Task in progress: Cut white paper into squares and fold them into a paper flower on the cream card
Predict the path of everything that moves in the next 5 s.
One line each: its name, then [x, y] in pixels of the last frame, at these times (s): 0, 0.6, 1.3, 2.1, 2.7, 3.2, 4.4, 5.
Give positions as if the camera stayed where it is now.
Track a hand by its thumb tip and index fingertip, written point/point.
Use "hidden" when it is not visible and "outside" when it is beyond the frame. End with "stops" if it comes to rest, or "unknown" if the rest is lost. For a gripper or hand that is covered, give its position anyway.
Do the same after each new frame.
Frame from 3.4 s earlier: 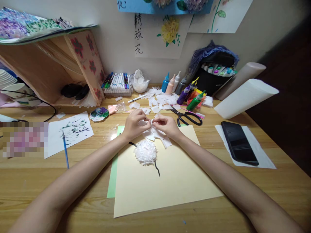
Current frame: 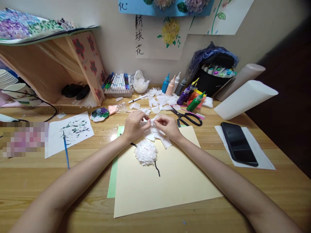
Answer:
small white paper square: [152, 122] [152, 122] [133, 106] hidden hidden hidden hidden hidden
left hand: [149, 120]/[148, 122] [150, 122]/[150, 123] [135, 108]/[136, 109] [136, 113]/[142, 112] [132, 112]/[135, 110] [138, 112]/[138, 108] [152, 119]/[150, 120] [150, 120]/[147, 123]
right hand: [154, 122]/[154, 124] [154, 122]/[153, 125] [165, 109]/[163, 109] [158, 122]/[160, 122] [159, 118]/[160, 119] [154, 125]/[156, 127] [157, 118]/[158, 123] [153, 124]/[155, 127]

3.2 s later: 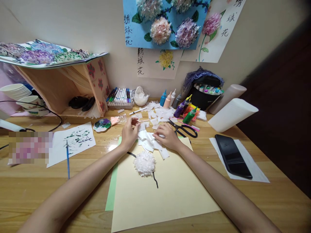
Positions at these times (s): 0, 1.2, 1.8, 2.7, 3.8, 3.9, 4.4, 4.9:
left hand: [139, 124]/[139, 120] [151, 131]/[149, 131] [149, 132]/[147, 134] [148, 129]/[145, 133] [149, 132]/[147, 134] stops
right hand: [153, 136]/[155, 138] [156, 130]/[157, 134] [152, 135]/[154, 138] stops

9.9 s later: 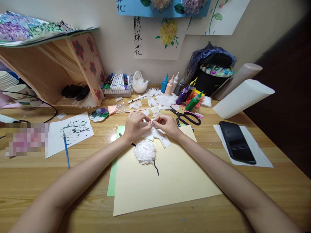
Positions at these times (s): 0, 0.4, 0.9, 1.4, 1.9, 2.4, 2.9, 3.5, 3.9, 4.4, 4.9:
small white paper square: [151, 120] [151, 121] [151, 121] [152, 120] [151, 120] [151, 120] [151, 119] [153, 116] [156, 115] [151, 120] [152, 120]
left hand: [150, 122]/[149, 123] [150, 122]/[148, 123] [149, 122]/[148, 123] [151, 122]/[149, 122] [149, 122]/[148, 123] [150, 122]/[150, 122] [149, 120]/[148, 121] [141, 113]/[141, 114] [134, 110]/[134, 110] [152, 120]/[150, 120] [151, 120]/[150, 121]
right hand: [152, 123]/[154, 125] [152, 122]/[153, 124] [152, 123]/[153, 124] [153, 121]/[154, 123] [152, 123]/[155, 124] [152, 122]/[153, 124] [152, 122]/[155, 124] [158, 117]/[160, 119] [159, 117]/[159, 119] [153, 120]/[153, 122] [153, 120]/[153, 121]

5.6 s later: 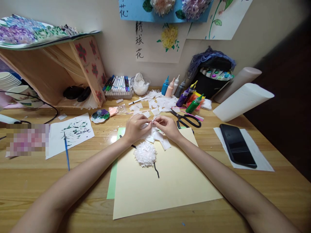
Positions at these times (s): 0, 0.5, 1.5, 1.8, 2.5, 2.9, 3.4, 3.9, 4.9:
small white paper square: hidden hidden hidden hidden [144, 115] [149, 119] [151, 118] [151, 122] [150, 122]
left hand: [152, 123]/[152, 123] [152, 124]/[152, 124] [141, 116]/[140, 119] [139, 114]/[139, 118] [138, 114]/[138, 118] [148, 120]/[147, 121] [153, 123]/[151, 121] [151, 123]/[149, 123] [149, 119]/[146, 116]
right hand: [153, 122]/[154, 123] [154, 122]/[154, 124] [161, 119]/[163, 123] [161, 115]/[160, 118] [162, 114]/[165, 111] [153, 122]/[150, 125] [155, 119]/[152, 125] [153, 122]/[151, 128] [153, 122]/[152, 126]

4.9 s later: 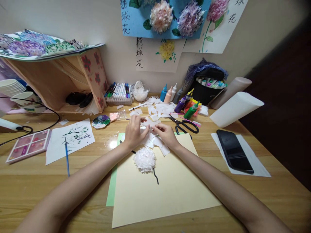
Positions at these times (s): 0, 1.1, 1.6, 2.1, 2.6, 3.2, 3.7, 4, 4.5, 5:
small white paper square: [150, 127] [151, 127] [151, 128] [152, 125] [151, 128] [144, 121] hidden hidden hidden hidden
small white paper square: hidden hidden hidden hidden hidden hidden hidden [157, 134] [154, 129] [154, 128]
left hand: [148, 125]/[146, 122] [150, 128]/[147, 131] [150, 129]/[148, 131] [151, 129]/[151, 126] [150, 129]/[148, 130] [139, 120]/[139, 121] [136, 117]/[137, 115] [137, 119]/[140, 117] [152, 131]/[151, 125] [152, 129]/[153, 125]
right hand: [152, 127]/[152, 132] [152, 130]/[151, 134] [152, 130]/[151, 134] [153, 128]/[153, 130] [152, 129]/[152, 132] [164, 123]/[164, 126] [160, 128]/[160, 127] [156, 135]/[156, 134] [156, 128]/[157, 130] [156, 129]/[158, 132]

